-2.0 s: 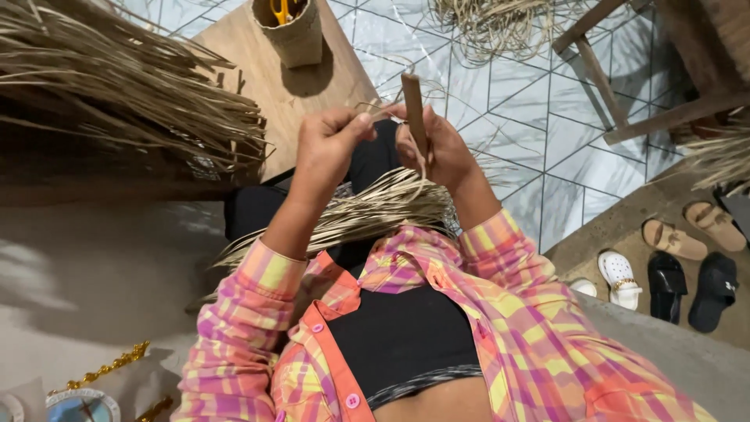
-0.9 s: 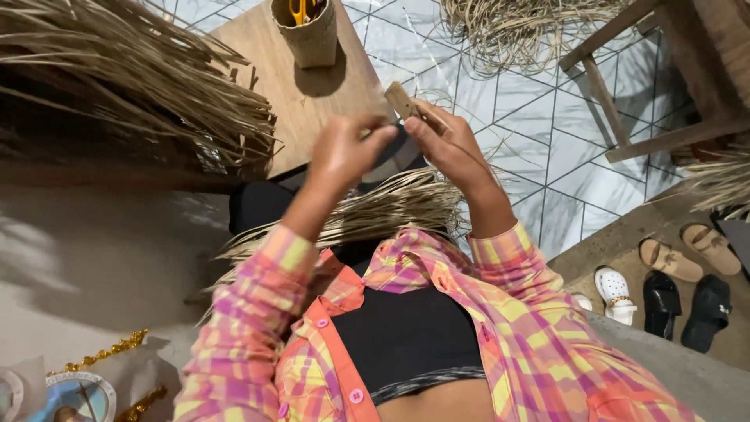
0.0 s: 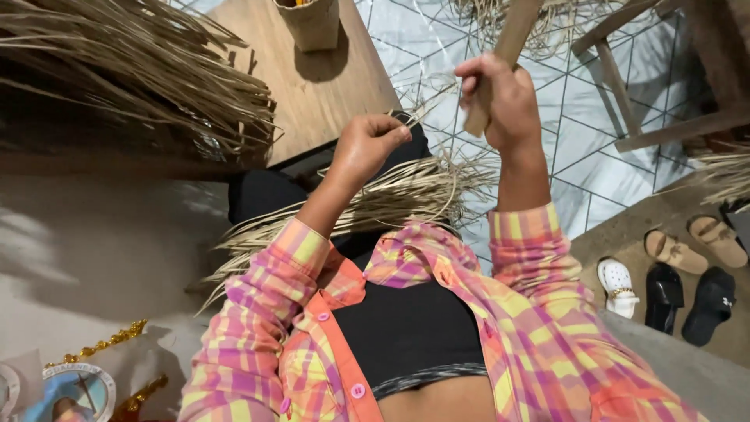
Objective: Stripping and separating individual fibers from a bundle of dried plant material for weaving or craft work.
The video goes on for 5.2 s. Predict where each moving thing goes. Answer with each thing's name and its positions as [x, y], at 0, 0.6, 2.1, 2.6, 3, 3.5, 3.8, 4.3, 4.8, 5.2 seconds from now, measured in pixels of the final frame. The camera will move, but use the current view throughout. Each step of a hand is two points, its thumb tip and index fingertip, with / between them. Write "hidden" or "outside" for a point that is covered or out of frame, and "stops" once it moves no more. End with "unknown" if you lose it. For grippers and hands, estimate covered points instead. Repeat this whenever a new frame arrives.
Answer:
flat wooden scraping stick: [502, 59] [425, 82] [423, 109] [422, 109] [420, 141] [414, 141] [444, 124] [417, 146] [476, 110] [594, 81]
single dried leaf strip: [431, 103] [411, 122] [393, 113] [403, 119] [397, 130] [392, 128] [404, 109] [408, 119] [438, 122] [480, 107]
left hand: [409, 130]/[410, 142] [410, 136]/[402, 150] [366, 128]/[371, 118] [377, 140]/[385, 132] [381, 141]/[383, 147] [379, 143]/[382, 152] [381, 136]/[385, 143] [406, 138]/[414, 140] [395, 154]/[400, 161] [382, 154]/[379, 166]
right hand: [474, 63]/[457, 78] [411, 93]/[429, 121] [439, 103]/[402, 102] [432, 120]/[404, 97] [420, 155]/[401, 107] [421, 163]/[411, 113] [450, 150]/[429, 100] [423, 167]/[417, 131] [468, 122]/[468, 87] [593, 62]/[604, 37]

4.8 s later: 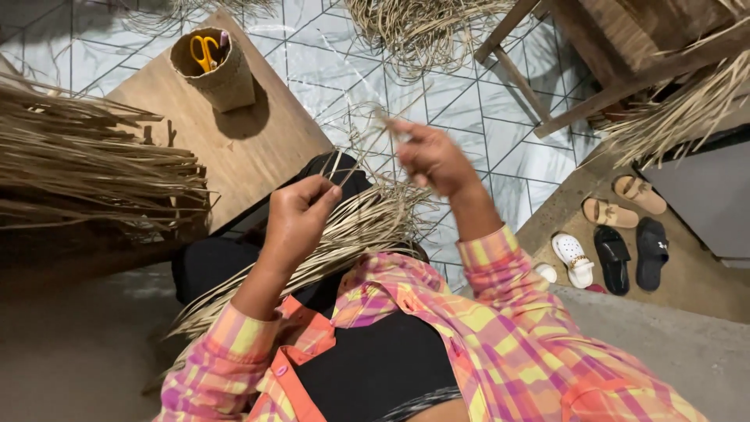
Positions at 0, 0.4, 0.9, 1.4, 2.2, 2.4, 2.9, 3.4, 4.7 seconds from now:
flat wooden scraping stick: [396, 135] [492, 88] [543, 83] [525, 80] [424, 147] [536, 120] [406, 128] [359, 138] [521, 136]
single dried leaf strip: [366, 152] [400, 132] [382, 125] [281, 154] [381, 165] [418, 133] [329, 146] [325, 158] [306, 161]
left hand: [333, 191]/[339, 196] [318, 195]/[319, 207] [232, 196]/[227, 207] [200, 194]/[199, 194] [353, 189]/[357, 184] [317, 188]/[319, 184] [338, 168]/[341, 160] [343, 182]/[340, 189] [235, 181]/[237, 177]
right hand: [391, 148]/[384, 115] [485, 73]/[489, 50] [538, 66]/[554, 50] [518, 97]/[528, 71] [421, 164]/[420, 137] [527, 90]/[528, 74] [380, 136]/[376, 148] [347, 143]/[353, 167] [510, 134]/[497, 138]

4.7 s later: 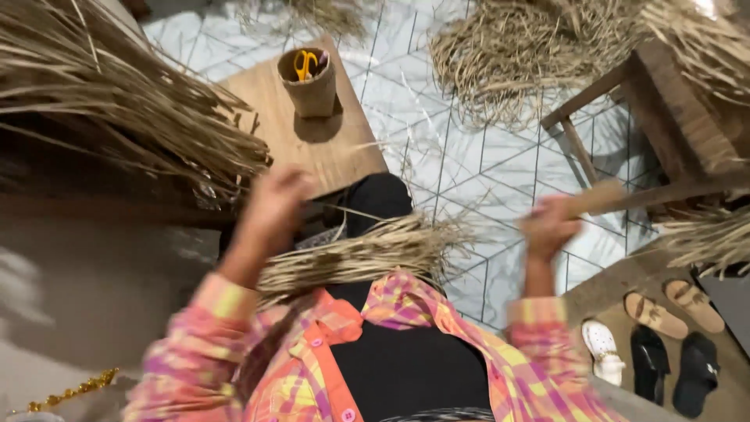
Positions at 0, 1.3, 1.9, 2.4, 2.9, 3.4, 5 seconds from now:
flat wooden scraping stick: [577, 205] [425, 216] [577, 127] [419, 189] [542, 178] [547, 271] hidden
single dried leaf strip: [369, 176] [393, 204] [382, 201] [387, 191] [357, 178] [435, 159] [525, 135]
left hand: [308, 176]/[310, 173] [393, 210]/[398, 207] [347, 221]/[354, 220] [396, 206]/[390, 205] [328, 182]/[326, 191] [478, 10]/[522, 0] [412, 118]/[400, 125]
right hand: [566, 201]/[551, 201] [397, 218]/[386, 206] [560, 118]/[541, 124] [404, 185]/[397, 198] [532, 171]/[528, 187] [536, 269]/[533, 280] unknown

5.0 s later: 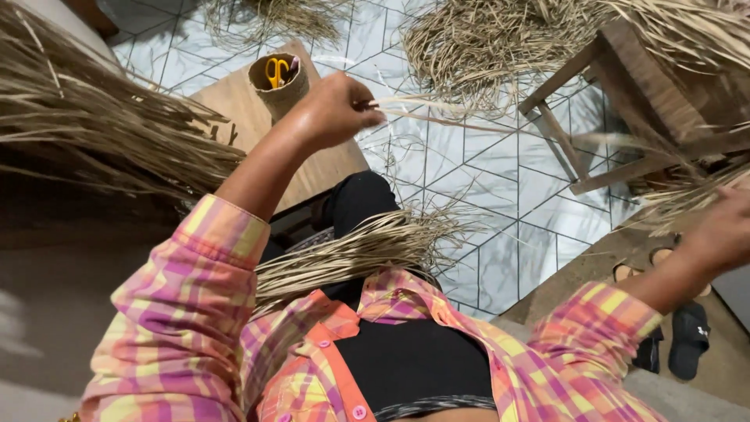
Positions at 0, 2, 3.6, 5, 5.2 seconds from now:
flat wooden scraping stick: hidden [543, 233] [538, 186] [526, 214] [460, 197]
single dried leaf strip: [492, 124] [317, 196] [310, 136] [342, 241] [316, 242]

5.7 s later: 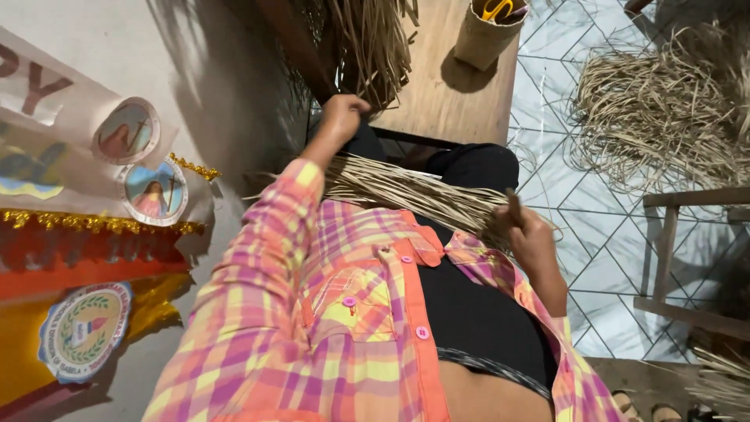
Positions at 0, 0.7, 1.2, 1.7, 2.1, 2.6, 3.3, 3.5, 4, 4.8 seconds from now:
flat wooden scraping stick: [516, 213] [551, 211] [532, 199] [517, 165] [475, 127] [481, 126] [485, 124] [473, 127] [500, 129] [568, 128]
single dried leaf strip: hidden hidden hidden [392, 94] [424, 102] [442, 109] [443, 111] [444, 115] [430, 139] [463, 53]
left hand: [353, 114]/[367, 108] [368, 102]/[355, 97] [364, 65]/[352, 52] [384, 78]/[387, 75] [418, 82]/[419, 81] [456, 126]/[452, 120] [450, 125]/[448, 119] [449, 131]/[446, 124] [417, 90]/[425, 102] [377, 66]/[360, 51]
right hand: [503, 214]/[502, 213] [534, 213]/[525, 210] [516, 200]/[509, 206] [497, 165]/[494, 167] [455, 134]/[441, 148] [444, 140]/[451, 137] [452, 132]/[459, 130] [444, 138]/[450, 132] [479, 119]/[480, 123] [534, 135]/[535, 141]

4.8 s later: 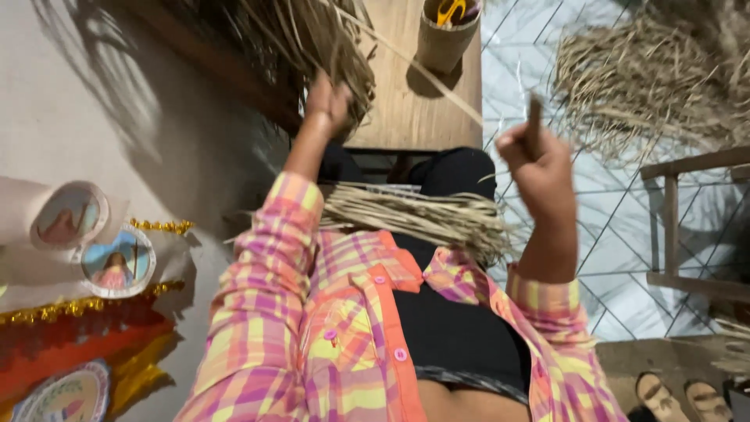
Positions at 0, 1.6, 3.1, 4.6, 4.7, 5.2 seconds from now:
flat wooden scraping stick: [534, 129] [534, 125] [529, 187] [579, 203] [545, 168] [508, 164]
single dried leaf strip: [416, 68] [361, 36] [511, 181] [493, 169] [502, 179] [479, 180]
left hand: [343, 85]/[324, 72] outside [510, 171]/[518, 165] [457, 162]/[468, 155] [469, 167]/[483, 163] [465, 185]/[465, 185]
right hand: [502, 140]/[504, 145] [525, 113]/[526, 104] [512, 182]/[504, 191] [582, 191]/[574, 174] [529, 172]/[523, 164] [491, 161]/[478, 180]

